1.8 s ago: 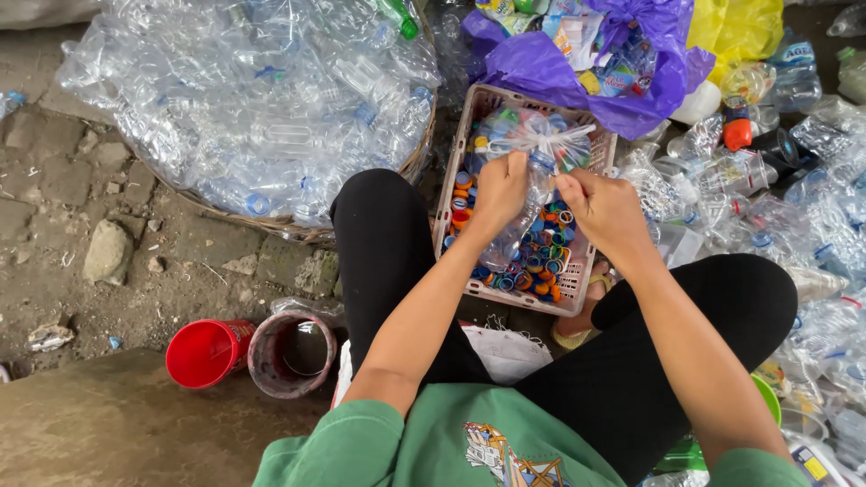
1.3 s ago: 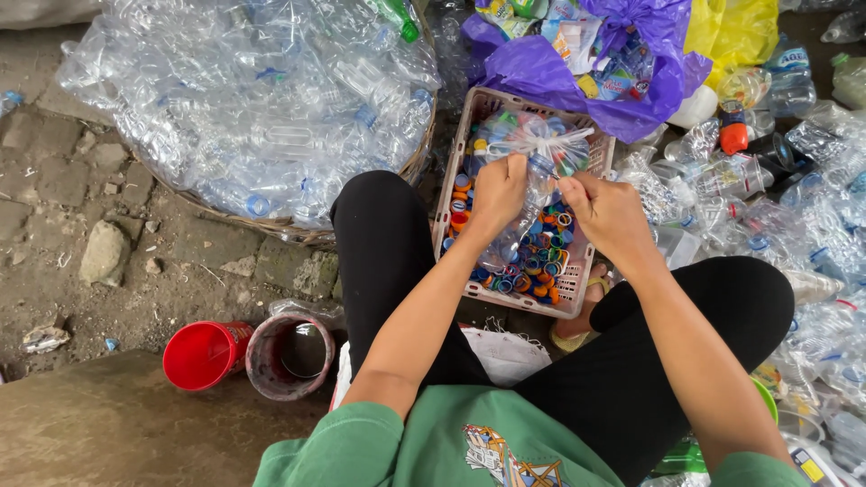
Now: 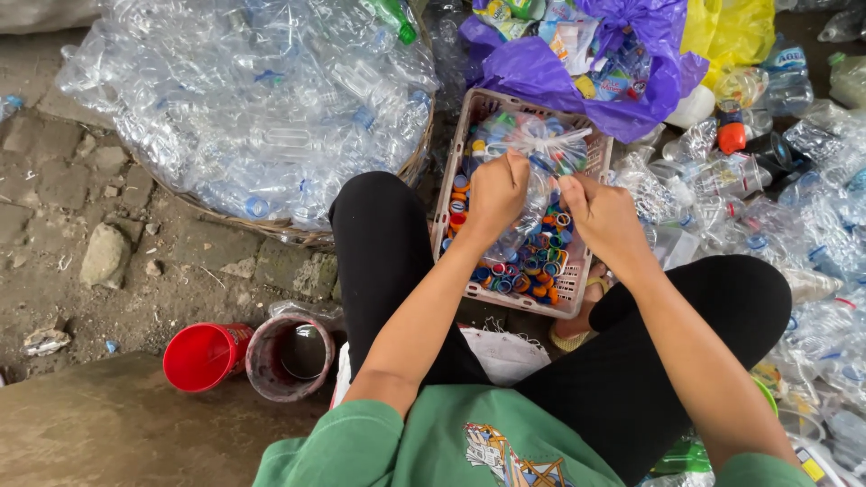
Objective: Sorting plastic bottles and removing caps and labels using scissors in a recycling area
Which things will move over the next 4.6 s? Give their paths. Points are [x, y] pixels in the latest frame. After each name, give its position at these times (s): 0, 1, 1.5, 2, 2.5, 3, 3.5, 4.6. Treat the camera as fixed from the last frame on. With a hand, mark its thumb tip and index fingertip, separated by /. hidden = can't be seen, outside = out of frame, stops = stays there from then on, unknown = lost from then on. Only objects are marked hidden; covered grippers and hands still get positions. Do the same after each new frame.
red-handled cutter: [560, 183] [556, 181] [578, 181] [576, 177] [576, 173] [603, 156] [587, 181] [659, 181]
clear plastic bottle: [518, 218] [517, 218] [520, 219] [520, 216] [521, 214] [519, 213] [529, 221] [515, 196]
left hand: [518, 153]/[517, 186] [513, 153]/[511, 178] [517, 152]/[520, 185] [520, 151]/[519, 181] [524, 151]/[521, 180] [520, 147]/[517, 178] [551, 183]/[529, 204] [547, 169]/[511, 168]
right hand: [561, 182]/[570, 205] [557, 180]/[572, 197] [563, 181]/[588, 179] [558, 176]/[587, 176] [557, 176]/[585, 175] [571, 172]/[578, 157] [578, 212]/[578, 193] [632, 173]/[633, 174]

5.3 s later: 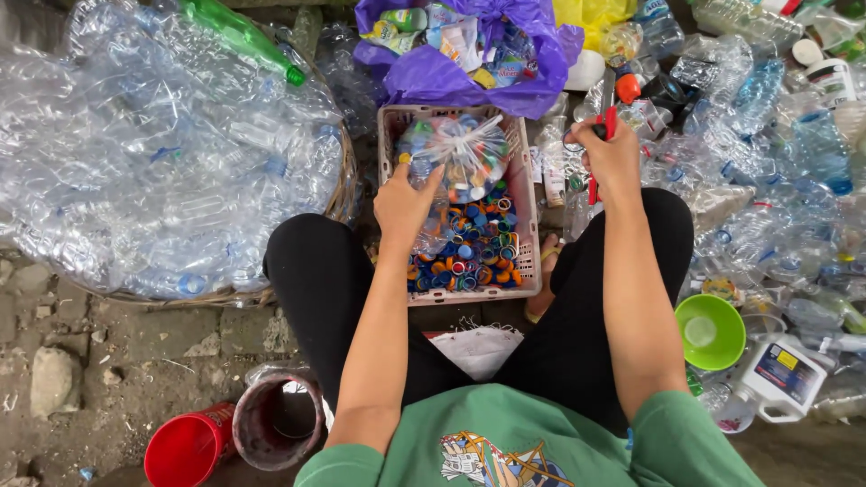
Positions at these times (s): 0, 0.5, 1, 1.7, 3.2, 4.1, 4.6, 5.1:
red-handled cutter: [608, 127] [600, 125] [649, 97] [481, 194] [725, 218] [669, 180] [606, 78] [505, 164]
clear plastic bottle: [428, 210] [428, 208] [425, 208] [431, 191] hidden hidden hidden hidden
clear plastic bottle with blue neck: hidden hidden hidden hidden hidden hidden [518, 149] [433, 215]
left hand: [444, 170]/[415, 176] [445, 173]/[415, 179] [429, 168]/[395, 168] [410, 158]/[408, 184] [445, 223]/[419, 217] [437, 236]/[407, 242] [528, 173]/[478, 120] [433, 188]/[426, 169]
right hand: [578, 127]/[582, 126] [571, 131]/[572, 128] [617, 110]/[621, 106] [450, 210]/[458, 196] [701, 227]/[707, 224] [675, 193]/[681, 183] [552, 106]/[578, 90] [478, 175]/[485, 150]

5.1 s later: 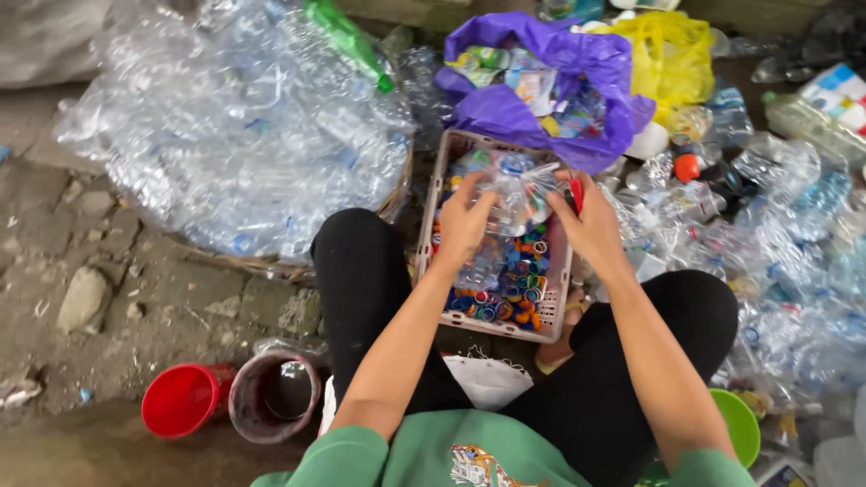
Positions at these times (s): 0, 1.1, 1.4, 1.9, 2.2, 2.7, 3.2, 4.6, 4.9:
red-handled cutter: [575, 193] [532, 210] [536, 208] [544, 196] [541, 192] [558, 184] [554, 184] [540, 205] [543, 205]
clear plastic bottle with blue neck: [495, 223] [481, 243] [481, 244] [493, 235] [491, 238] [494, 241] [490, 234] [486, 242] [487, 242]
left hand: [504, 198]/[500, 180] [486, 179]/[483, 194] [487, 186]/[492, 193] [497, 182]/[504, 195] [490, 181]/[499, 195] [498, 183]/[503, 200] [483, 177]/[490, 192] [493, 181]/[497, 201] [493, 183]/[497, 199]
right hand: [548, 197]/[559, 176] [519, 215]/[531, 204] [525, 212]/[541, 209] [531, 205]/[554, 192] [538, 195]/[538, 202] [527, 188]/[528, 185] [546, 181]/[534, 190] [523, 205]/[539, 199] [526, 207]/[542, 205]

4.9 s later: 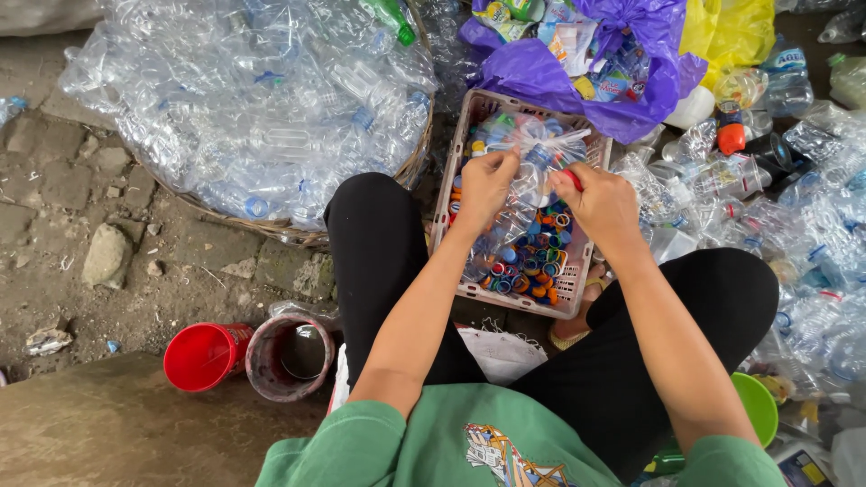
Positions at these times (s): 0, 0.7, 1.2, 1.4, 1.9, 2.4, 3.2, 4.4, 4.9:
red-handled cutter: [570, 179] [589, 174] [592, 173] [595, 166] [587, 157] [611, 146] [573, 160] [731, 243] [668, 219]
clear plastic bottle with blue neck: [509, 216] [513, 218] [506, 214] [512, 213] [513, 215] [521, 228] [522, 140] hidden hidden
left hand: [518, 153]/[521, 171] [511, 159]/[515, 175] [510, 151]/[514, 170] [516, 154]/[519, 170] [519, 155]/[525, 171] [542, 184]/[537, 199] [501, 136]/[456, 144] [521, 214]/[493, 208] [513, 220]/[486, 213]
right hand: [552, 180]/[568, 179] [573, 180]/[585, 171] [573, 175]/[574, 170] [553, 176]/[563, 147] [552, 169]/[555, 156] [573, 154]/[568, 142] [537, 172]/[557, 175] [726, 253]/[727, 245] [673, 221]/[668, 219]

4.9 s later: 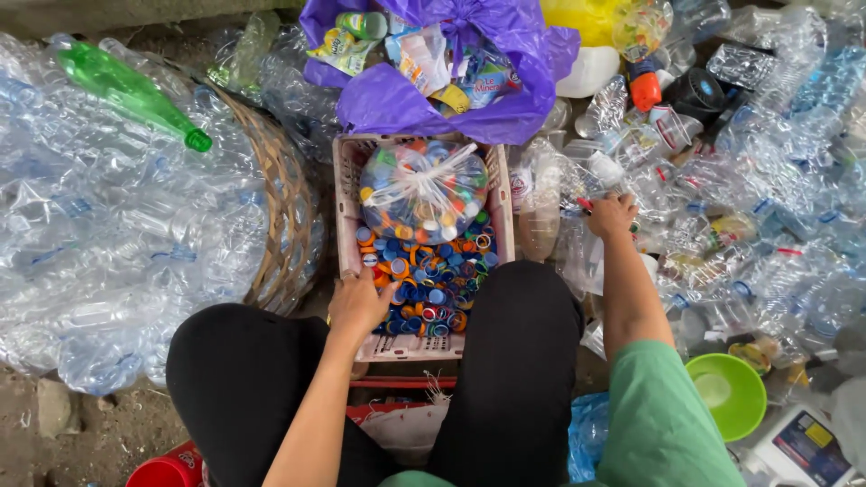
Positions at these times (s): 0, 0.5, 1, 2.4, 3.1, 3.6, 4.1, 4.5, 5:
red-handled cutter: [586, 206] [621, 210] [632, 220] [429, 240] [394, 269] [387, 272] [417, 247] [432, 226] [409, 239]
crumpled clear plastic bottle: hidden hidden [595, 217] [375, 310] [359, 295] [355, 297] [357, 312] [369, 298] [354, 286]
left hand: [394, 287]/[369, 282] [398, 287]/[377, 285] [406, 290]/[386, 282] [382, 264]/[373, 230] [321, 244]/[349, 248] [318, 245]/[343, 248] [336, 244]/[346, 273] [343, 228]/[353, 252] [324, 226]/[343, 246]
right hand: [590, 208]/[587, 205] [631, 223]/[634, 219] [639, 237]/[644, 236] [398, 246]/[393, 225] [373, 279]/[397, 258] [376, 277]/[400, 272] [395, 260]/[423, 238] [412, 237]/[440, 217] [398, 255]/[423, 237]

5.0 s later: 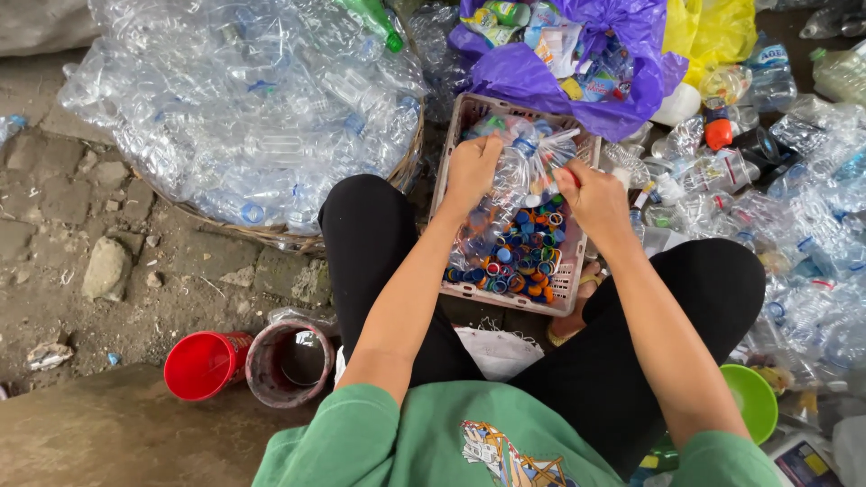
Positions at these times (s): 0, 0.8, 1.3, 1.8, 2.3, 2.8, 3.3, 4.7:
red-handled cutter: [562, 173] [588, 165] [577, 178] [574, 182] [564, 180] [597, 164] [554, 130] [696, 297]
crumpled clear plastic bottle: [497, 203] [500, 208] [489, 217] [489, 218] [482, 218] [501, 189] [518, 139] hidden
left hand: [499, 139]/[497, 167] [519, 153]/[513, 175] [527, 160]/[517, 180] [530, 164]/[518, 182] [534, 176]/[521, 187] [493, 119]/[496, 138] [519, 183]/[501, 185] [489, 224]/[460, 220]
right hand: [553, 181]/[568, 178] [548, 178]/[560, 145] [561, 189]/[564, 175] [558, 194]/[557, 182] [551, 189]/[566, 175] [570, 184]/[575, 177] [529, 157]/[553, 159] [686, 306]/[708, 290]

